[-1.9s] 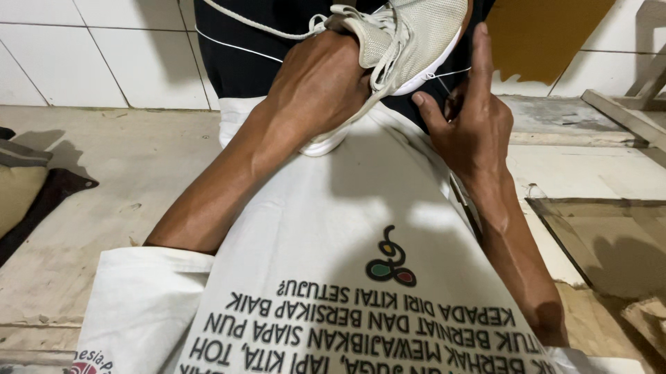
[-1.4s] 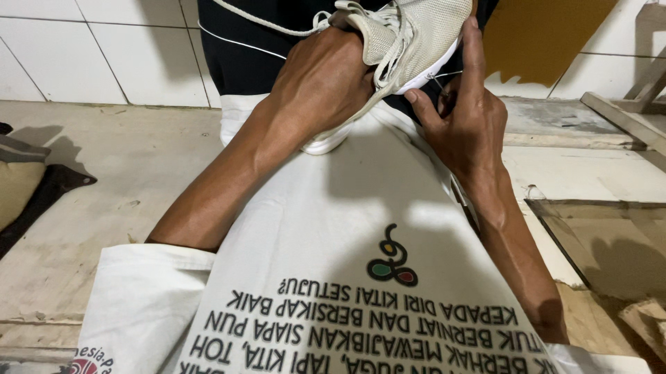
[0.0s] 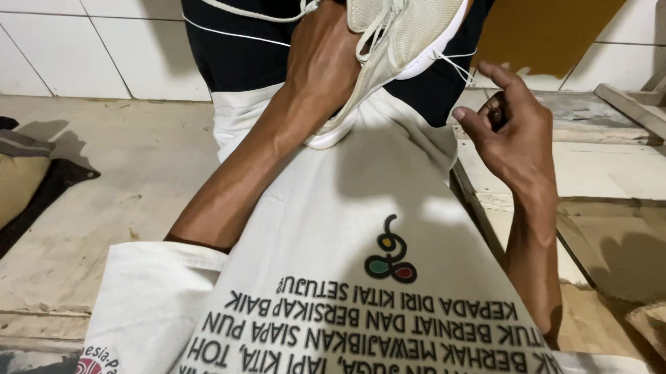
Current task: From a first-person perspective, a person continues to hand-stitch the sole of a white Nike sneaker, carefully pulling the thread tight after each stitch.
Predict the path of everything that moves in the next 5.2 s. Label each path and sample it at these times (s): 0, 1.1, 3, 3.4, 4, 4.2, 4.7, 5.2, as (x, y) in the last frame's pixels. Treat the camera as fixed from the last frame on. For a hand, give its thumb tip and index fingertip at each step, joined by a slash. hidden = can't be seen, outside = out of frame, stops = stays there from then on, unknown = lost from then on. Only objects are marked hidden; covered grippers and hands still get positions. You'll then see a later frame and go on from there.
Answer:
white Nike sneaker: (393, 47) (394, 29) (356, 56) (371, 32) (388, 20) (382, 19) (371, 33) (366, 35)
wooden-handled stitching awl: (495, 110) (520, 102) hidden hidden hidden hidden (520, 8) hidden
white stitching thread: (456, 65) (478, 50) (514, 21) (496, 29) (472, 39) (472, 20) outside (456, 6)
left hand: (359, 44)/(361, 41) (362, 32)/(365, 28) (218, 51)/(234, 68) (353, 94)/(329, 49) (352, 73)/(296, 88) (347, 58)/(281, 74) (315, 36)/(278, 40) (266, 13)/(232, 57)
right hand: (461, 116)/(483, 69) (528, 64)/(525, 37) outside unknown

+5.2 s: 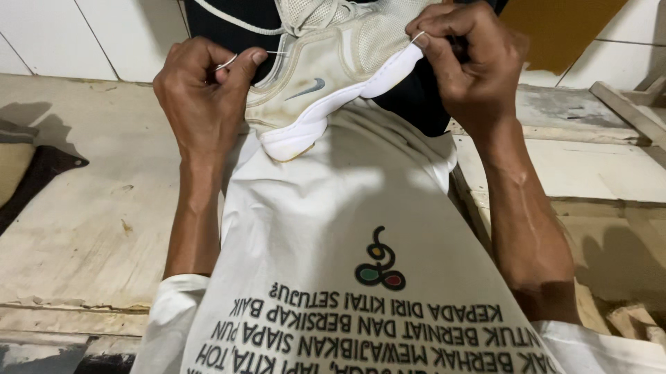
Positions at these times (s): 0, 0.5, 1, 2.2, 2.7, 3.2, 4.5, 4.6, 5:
white Nike sneaker: (343, 64) (348, 64) (375, 49) (377, 52) (370, 67) (368, 69) (349, 69) (346, 67) (345, 74)
wooden-handled stitching awl: hidden hidden hidden hidden (437, 103) (443, 104) (421, 92) stops
white stitching thread: (416, 37) (429, 33) (444, 53) (455, 60) (442, 70) (227, 81) (208, 66) (278, 102) (271, 93)
left hand: (259, 52)/(229, 88) (233, 43)/(206, 15) (399, 121)/(392, 56) (375, 110)/(372, 65) (373, 111)/(367, 81) (378, 124)/(378, 90) (327, 141)/(296, 113) (293, 127)/(278, 110) (238, 102)/(232, 114)
right hand: (423, 34)/(433, 41) (439, 26)/(443, 34) (470, 86)/(483, 71) (425, 103)/(421, 76) (423, 109)/(418, 84) (426, 97)/(425, 103) (399, 97)/(415, 88) stops

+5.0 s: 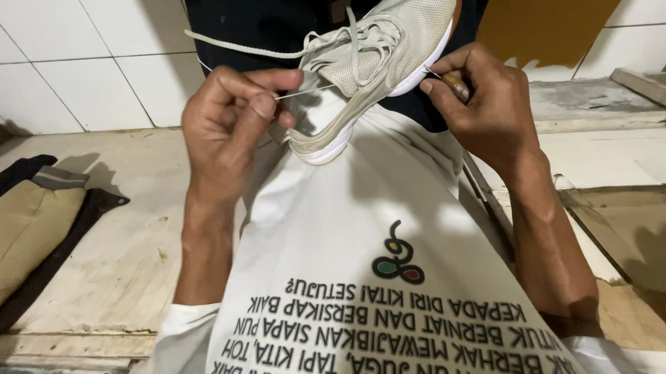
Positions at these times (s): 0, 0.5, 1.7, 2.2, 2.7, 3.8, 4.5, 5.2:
white Nike sneaker: (373, 68) (374, 65) (386, 63) (387, 62) (390, 56) (401, 57) (409, 51) (403, 51)
white stitching thread: (302, 92) (294, 96) (235, 74) (234, 76) (235, 65) (243, 79) (240, 62) (237, 62)
left hand: (271, 103)/(265, 114) (273, 97)/(271, 110) (384, 77)/(390, 82) (377, 82)/(385, 83) (383, 79)/(398, 72) (390, 90)/(414, 69) (372, 81)/(380, 63) (378, 67)/(381, 62)
right hand: (429, 88)/(442, 79) (428, 87)/(439, 74) (434, 86)/(443, 82) (434, 85)/(443, 79) (434, 84)/(447, 60) (425, 81)/(482, 26) (433, 79)/(488, 15) (415, 87)/(484, 14)

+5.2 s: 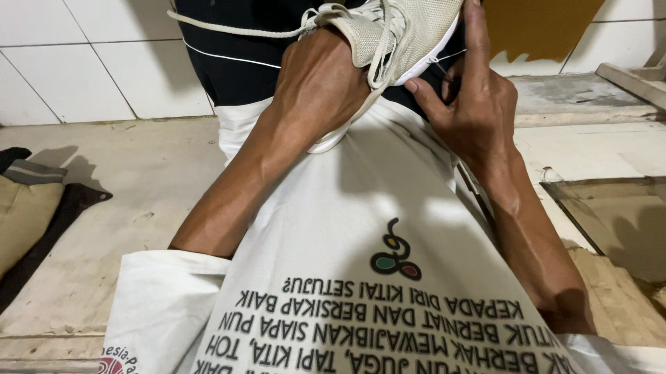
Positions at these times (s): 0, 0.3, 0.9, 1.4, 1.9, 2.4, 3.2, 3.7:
white Nike sneaker: (398, 47) (398, 47) (394, 45) (443, 71) (386, 53) (380, 45) (311, 100) (339, 107)
wooden-handled stitching awl: (450, 85) (448, 83) (451, 74) (478, 89) (503, 103) (515, 115) hidden hidden
white stitching thread: (234, 59) (234, 59) (236, 55) (521, 104) (448, 57) (473, 54) (378, 43) (382, 31)
left hand: (373, 63)/(376, 58) (374, 64)/(375, 59) (395, 60)/(373, 56) (418, 63)/(403, 67) (356, 52)/(344, 61) (366, 51)/(358, 55) (332, 103)/(326, 61) (341, 119)/(341, 94)
right hand: (410, 85)/(476, 10) (407, 84)/(473, 9) (423, 68)/(456, 9) (563, 129)/(562, 131) (471, 98)/(485, 63) (505, 74)/(497, 95) (392, 56)/(392, 51) (395, 33)/(390, 35)

